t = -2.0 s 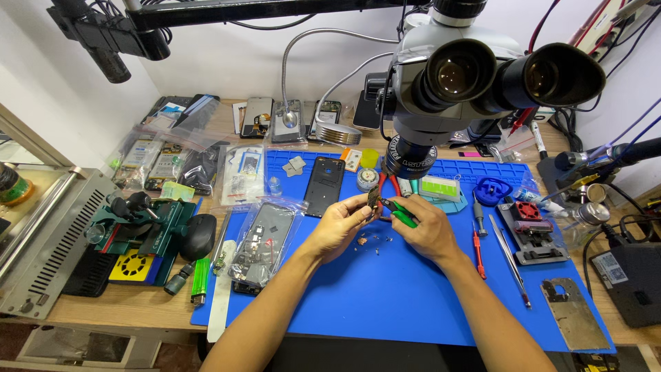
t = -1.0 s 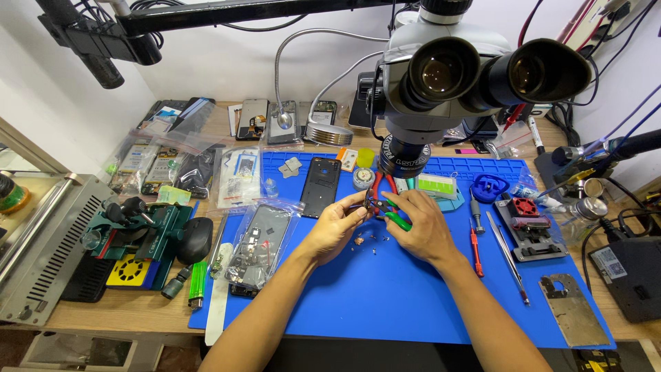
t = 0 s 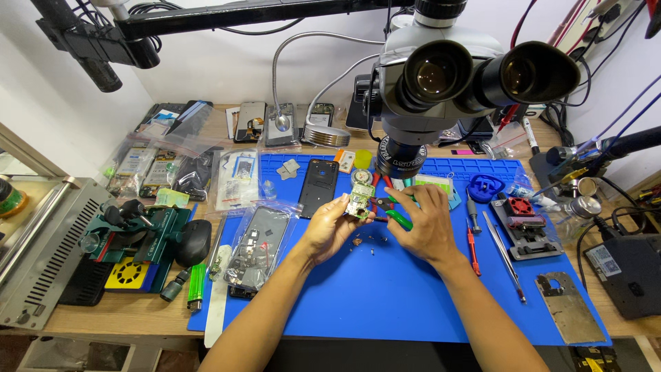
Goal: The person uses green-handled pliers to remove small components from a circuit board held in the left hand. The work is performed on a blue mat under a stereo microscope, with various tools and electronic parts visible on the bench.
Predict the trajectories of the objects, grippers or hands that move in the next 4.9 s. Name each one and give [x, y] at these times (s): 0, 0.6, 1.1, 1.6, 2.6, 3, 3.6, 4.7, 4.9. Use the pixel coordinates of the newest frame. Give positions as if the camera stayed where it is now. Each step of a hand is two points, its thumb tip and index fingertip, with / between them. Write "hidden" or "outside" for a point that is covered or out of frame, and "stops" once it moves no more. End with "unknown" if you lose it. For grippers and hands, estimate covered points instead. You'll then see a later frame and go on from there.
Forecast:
green-handled pliers: [393, 213] [391, 214] [390, 215] [389, 216] [394, 214] [388, 218] [386, 216] [384, 218] [381, 218]
left hand: [347, 195]/[364, 198] [352, 196]/[368, 202] [355, 197]/[370, 205] [354, 197]/[369, 205] [348, 196]/[357, 201] [348, 195]/[360, 199] [348, 200]/[359, 188] [359, 208]/[347, 186] [361, 211]/[346, 191]
right hand: [389, 213]/[389, 192] [390, 216]/[387, 194] [382, 216]/[388, 204] [381, 216]/[388, 206] [388, 215]/[391, 203] [389, 218]/[381, 197] [378, 218]/[384, 198] [381, 218]/[380, 199] [378, 219]/[379, 200]

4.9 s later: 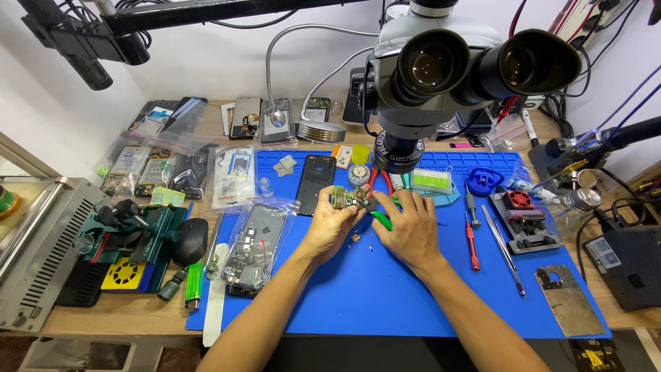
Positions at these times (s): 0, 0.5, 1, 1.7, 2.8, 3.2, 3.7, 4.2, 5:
left hand: [359, 207]/[344, 186] [361, 208]/[354, 186] [358, 207]/[352, 191] stops

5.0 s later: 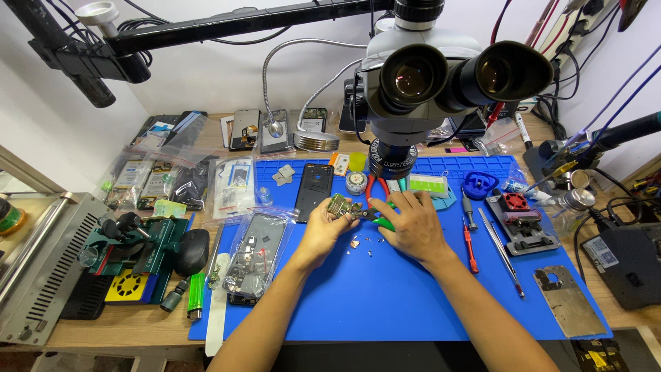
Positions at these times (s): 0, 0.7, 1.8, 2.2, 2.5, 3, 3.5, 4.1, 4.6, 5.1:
right hand: [379, 215]/[375, 201] [379, 220]/[375, 204] [375, 222]/[377, 208] [382, 226]/[379, 215] [375, 223]/[376, 208] [383, 219]/[376, 200] [378, 224]/[374, 208] [379, 224]/[376, 205] [375, 219]/[374, 200] [370, 219]/[371, 205]

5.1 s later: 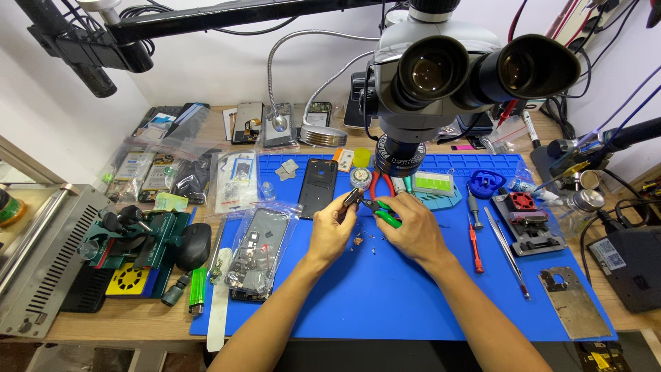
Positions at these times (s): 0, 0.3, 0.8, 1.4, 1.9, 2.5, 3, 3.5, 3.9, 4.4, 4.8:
small green circuit board: [350, 202] [351, 202] [351, 203] [352, 203] [354, 205] [355, 199] [360, 199] [366, 204] [365, 207] [366, 206] [361, 202]
left hand: [354, 208]/[360, 192] [354, 206]/[362, 189] [352, 200]/[359, 191] [351, 198]/[358, 190] [350, 197]/[359, 188] [356, 202]/[358, 184] [361, 204]/[361, 185] [372, 218]/[369, 189] [372, 221]/[370, 193] [374, 221]/[370, 194] [368, 215]/[364, 195]

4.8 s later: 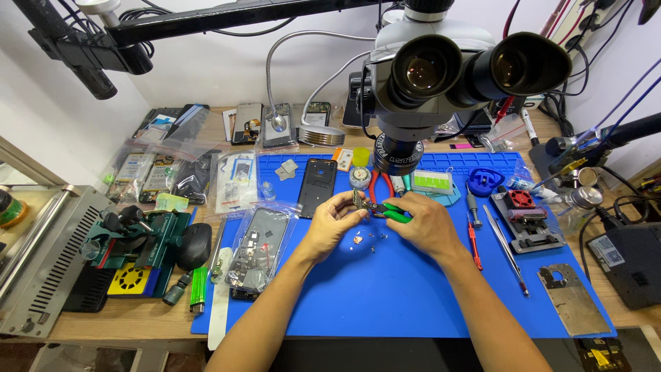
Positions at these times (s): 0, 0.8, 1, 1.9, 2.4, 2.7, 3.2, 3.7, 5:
left hand: [368, 214]/[363, 194] [361, 206]/[363, 185] [361, 205]/[363, 185] [352, 199]/[356, 180] [359, 201]/[358, 177] [360, 202]/[360, 181] [359, 198]/[358, 181] [355, 198]/[362, 183] [360, 205]/[357, 183]

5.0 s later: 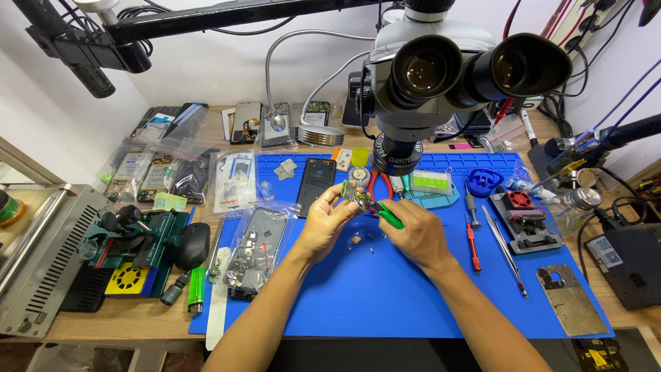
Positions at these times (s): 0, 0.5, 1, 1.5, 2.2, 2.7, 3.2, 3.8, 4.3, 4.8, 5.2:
left hand: [358, 205]/[355, 183] [346, 195]/[353, 180] [345, 195]/[352, 180] [344, 192]/[355, 182] [353, 196]/[364, 186] [354, 198]/[366, 189] [353, 199]/[365, 191] [361, 211]/[359, 205] [357, 208]/[358, 201] [359, 206]/[349, 188] [362, 209]/[350, 201]
right hand: [376, 214]/[381, 207] [382, 215]/[382, 194] [382, 214]/[378, 192] [390, 212]/[386, 189] [382, 218]/[381, 194] [377, 218]/[384, 198] [378, 218]/[383, 199] [376, 214]/[384, 205] [379, 214]/[382, 204] [377, 213]/[386, 201] [376, 214]/[390, 204]

